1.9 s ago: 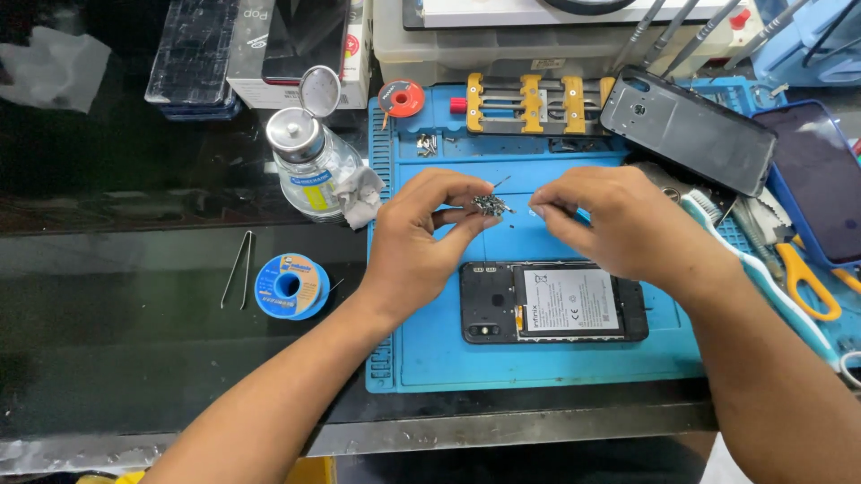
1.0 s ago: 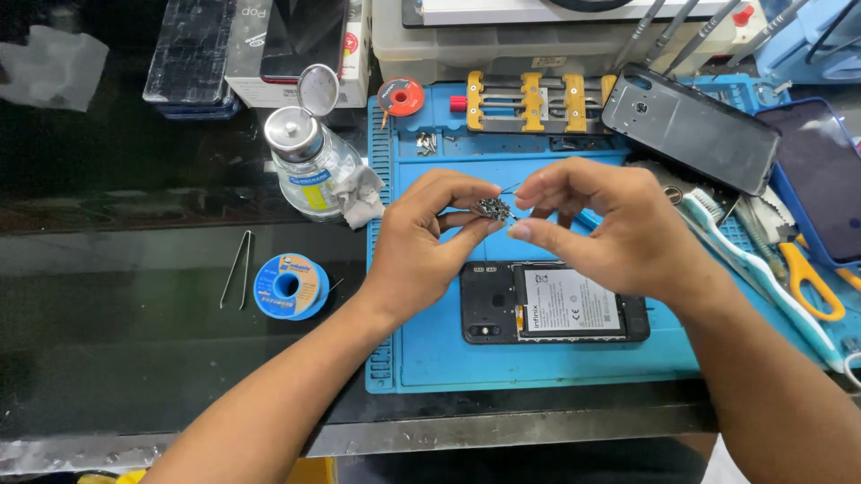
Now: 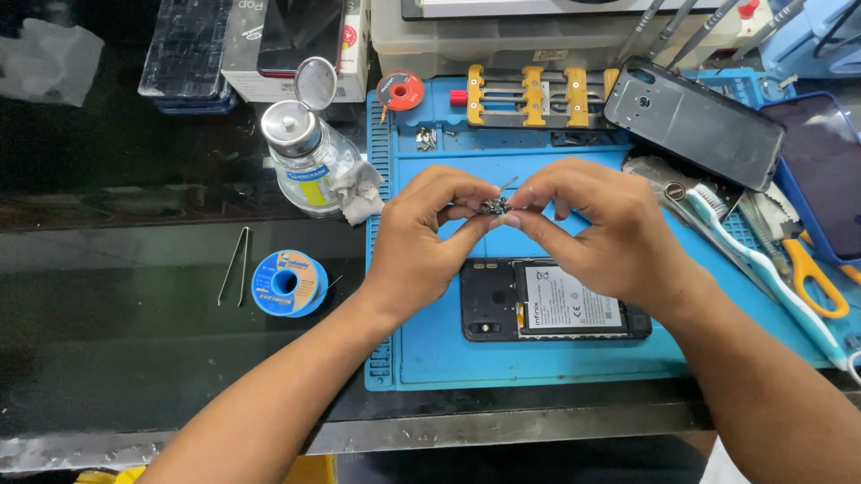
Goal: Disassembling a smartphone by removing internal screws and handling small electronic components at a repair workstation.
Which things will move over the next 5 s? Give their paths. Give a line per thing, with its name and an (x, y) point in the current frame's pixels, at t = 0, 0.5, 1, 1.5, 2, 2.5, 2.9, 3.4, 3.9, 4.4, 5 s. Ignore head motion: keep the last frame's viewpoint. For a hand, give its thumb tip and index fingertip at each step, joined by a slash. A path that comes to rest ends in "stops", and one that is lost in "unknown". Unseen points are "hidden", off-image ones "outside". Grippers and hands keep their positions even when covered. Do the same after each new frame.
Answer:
right hand: (509, 218)/(521, 204) (512, 212)/(514, 209) (527, 212)/(533, 211) (551, 227)/(549, 222) (538, 197)/(529, 185) (519, 210)/(506, 194) (516, 210)/(507, 198) (515, 204)/(510, 199) (518, 208)/(515, 201) (515, 212)/(511, 201) (524, 204)/(522, 201)

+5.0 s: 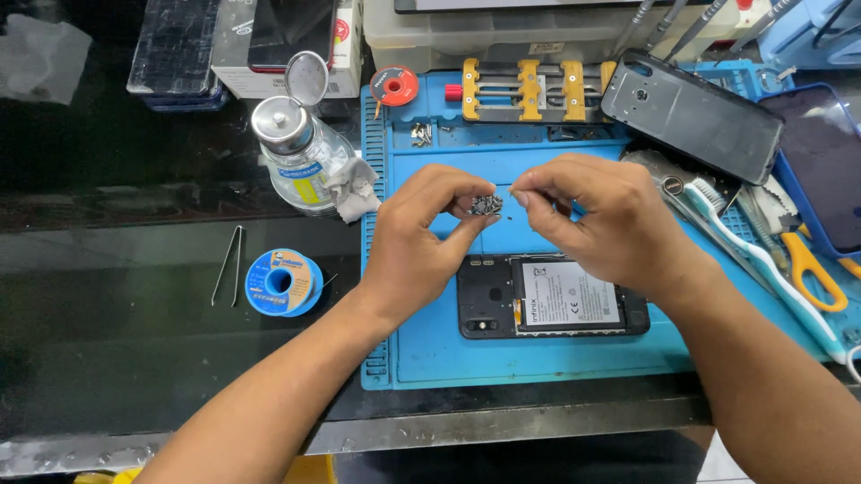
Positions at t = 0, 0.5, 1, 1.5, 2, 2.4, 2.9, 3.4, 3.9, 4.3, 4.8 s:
left hand: (496, 214)/(492, 195) (484, 206)/(481, 182) (491, 211)/(490, 189) (492, 215)/(489, 183) (489, 217)/(492, 168) (487, 220)/(487, 157) (489, 220)/(485, 152) (482, 219)/(479, 147) (490, 226)/(481, 144) (488, 224)/(481, 145) (488, 227)/(475, 136)
right hand: (520, 199)/(518, 196) (536, 219)/(526, 213) (534, 193)/(526, 181) (514, 205)/(510, 193) (507, 213)/(502, 200) (510, 216)/(503, 204) (518, 210)/(514, 206) (539, 208)/(533, 203) (515, 213)/(505, 201) (520, 212)/(511, 203) (509, 220)/(503, 208)

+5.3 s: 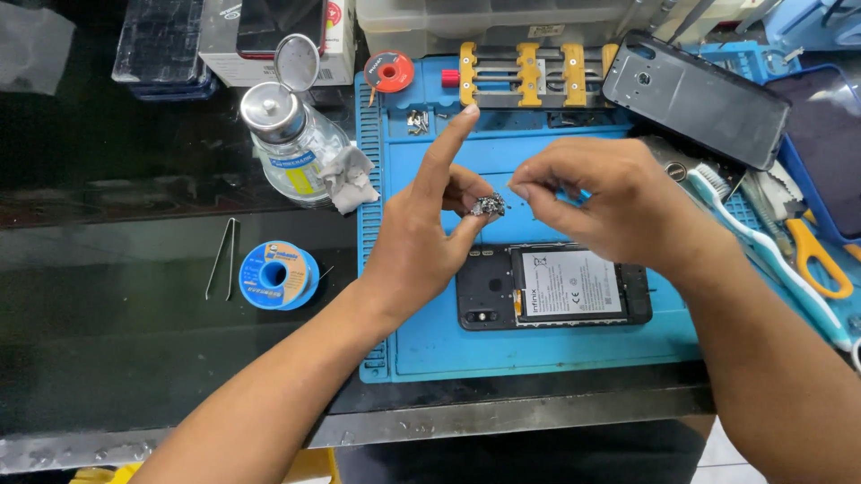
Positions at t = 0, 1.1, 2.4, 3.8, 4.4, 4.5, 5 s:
magnet clump covered in small screws: (490, 206) (488, 203) (498, 214) (501, 215) (508, 223) (508, 223) (507, 211)
left hand: (490, 215)/(468, 119) (484, 212)/(470, 121) (493, 221)/(486, 130) (493, 223)/(473, 122) (494, 222)/(463, 128) (495, 223)/(465, 128) (502, 221)/(461, 118)
right hand: (523, 193)/(522, 190) (562, 196)/(554, 190) (521, 218)/(519, 212) (521, 208)/(516, 200) (522, 218)/(508, 210) (522, 217)/(512, 212) (524, 200)/(517, 198)

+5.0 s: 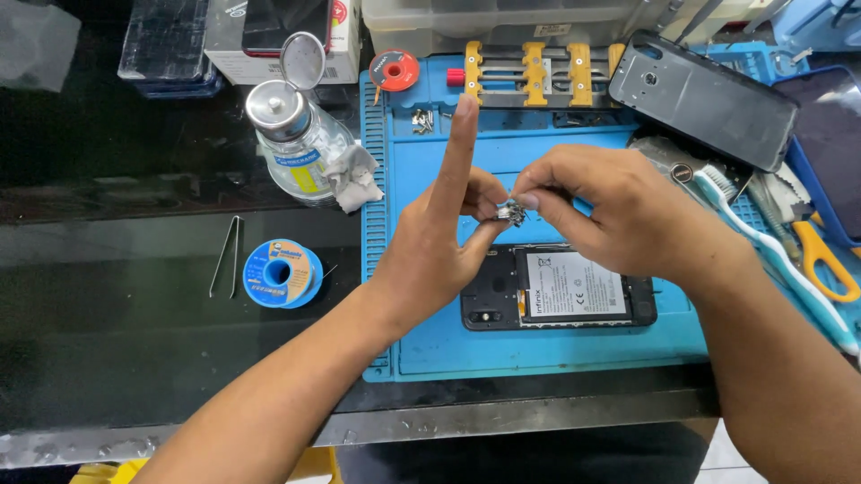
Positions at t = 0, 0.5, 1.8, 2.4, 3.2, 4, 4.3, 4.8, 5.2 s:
magnet clump covered in small screws: (510, 211) (512, 213) (476, 180) (470, 177) (802, 57) stops
blue precision screwdriver: hidden hidden (618, 216) (618, 216) (618, 216) (618, 216) (623, 206) (650, 159) (642, 182)
small silver metal piece: hidden hidden hidden hidden hidden (456, 201) (456, 198) (462, 205) (488, 194)
left hand: (506, 222)/(466, 117) (500, 223)/(481, 118) (473, 194)/(487, 156) (480, 185)/(490, 168) (477, 189)/(472, 169) (439, 170)/(454, 155) (450, 206)/(451, 190) (411, 214)/(437, 217) (466, 194)/(473, 205)
right hand: (528, 201)/(521, 199) (538, 189)/(530, 199) (572, 209)/(561, 207) (564, 176)/(561, 154) (821, 33)/(832, 16) (738, 105)/(792, 79) (594, 208)/(581, 170) (620, 167)/(608, 127) (548, 189)/(548, 149)

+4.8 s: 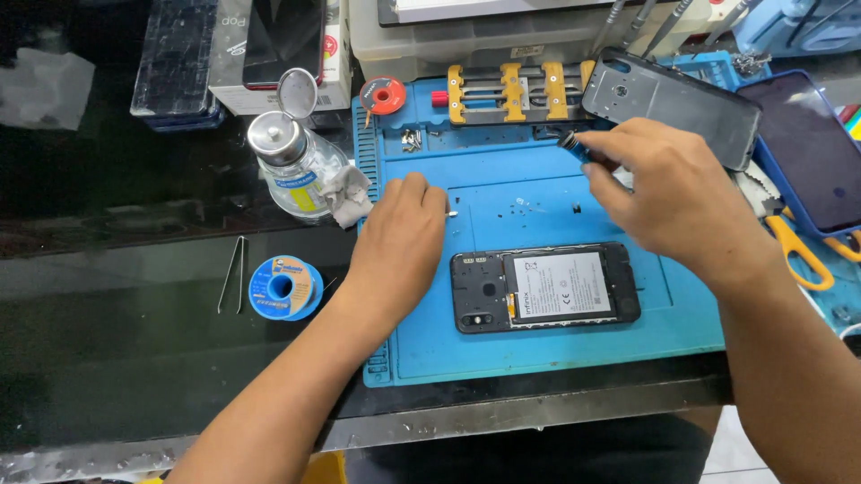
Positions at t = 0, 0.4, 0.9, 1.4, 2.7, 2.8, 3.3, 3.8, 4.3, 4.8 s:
blue precision screwdriver: (600, 161) (573, 180) (740, 78) (813, 36) (696, 130) (768, 61) (842, 30) (635, 90) (571, 133) (547, 149)
small silver metal piece: (451, 214) (472, 202) hidden hidden hidden hidden hidden hidden hidden hidden
left hand: (403, 224)/(428, 226) (452, 203)/(459, 212) (444, 205)/(458, 190) (455, 204)/(452, 205) (475, 197)/(502, 196) (466, 189)/(492, 185) (463, 181)/(483, 170) (448, 177)/(456, 177) (442, 176)/(456, 176) (497, 244)/(497, 205)
right hand: (593, 171)/(580, 135) (524, 194)/(522, 157) (684, 89)/(712, 82) (767, 51)/(804, 55) (654, 110)/(667, 110) (718, 68)/(741, 68) (780, 51)/(777, 54) (620, 97)/(624, 57) (550, 177)/(597, 70) (535, 173)/(592, 84)

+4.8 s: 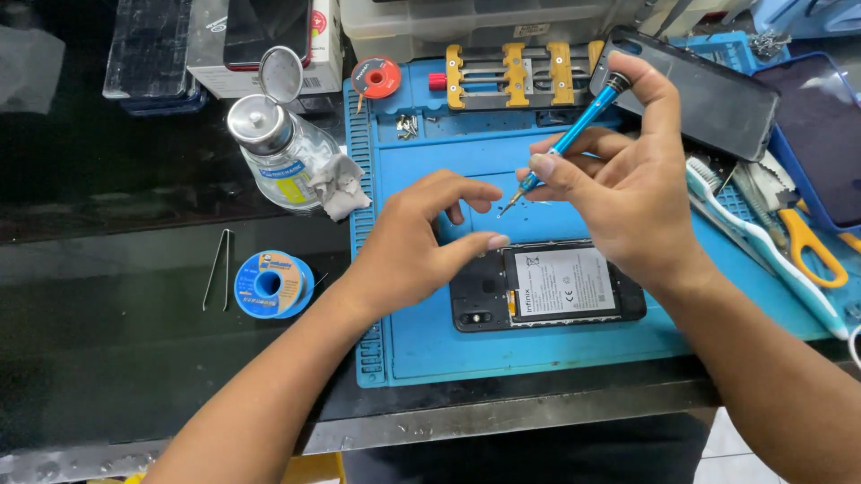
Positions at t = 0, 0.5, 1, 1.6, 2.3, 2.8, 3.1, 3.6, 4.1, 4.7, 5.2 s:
blue precision screwdriver: (566, 141) (559, 145) (562, 143) (559, 147) (568, 147) (566, 149) (563, 151) (573, 147) (498, 288) (484, 310) (487, 313)
left hand: (500, 238)/(500, 197) (497, 228)/(487, 225) (493, 227)/(486, 224) (495, 231)/(485, 221) (501, 229)/(488, 225) (500, 230)/(486, 225) (502, 231)/(486, 225) (505, 236)/(489, 214) (440, 162)/(463, 201) stops
right hand: (541, 163)/(606, 65) (530, 172)/(597, 72) (528, 174)/(607, 70) (523, 182)/(604, 74) (528, 180)/(624, 71) (524, 186)/(619, 76) (524, 187)/(615, 80) (533, 180)/(635, 76) (479, 329)/(496, 251) (474, 342)/(481, 286) (475, 334)/(481, 291)

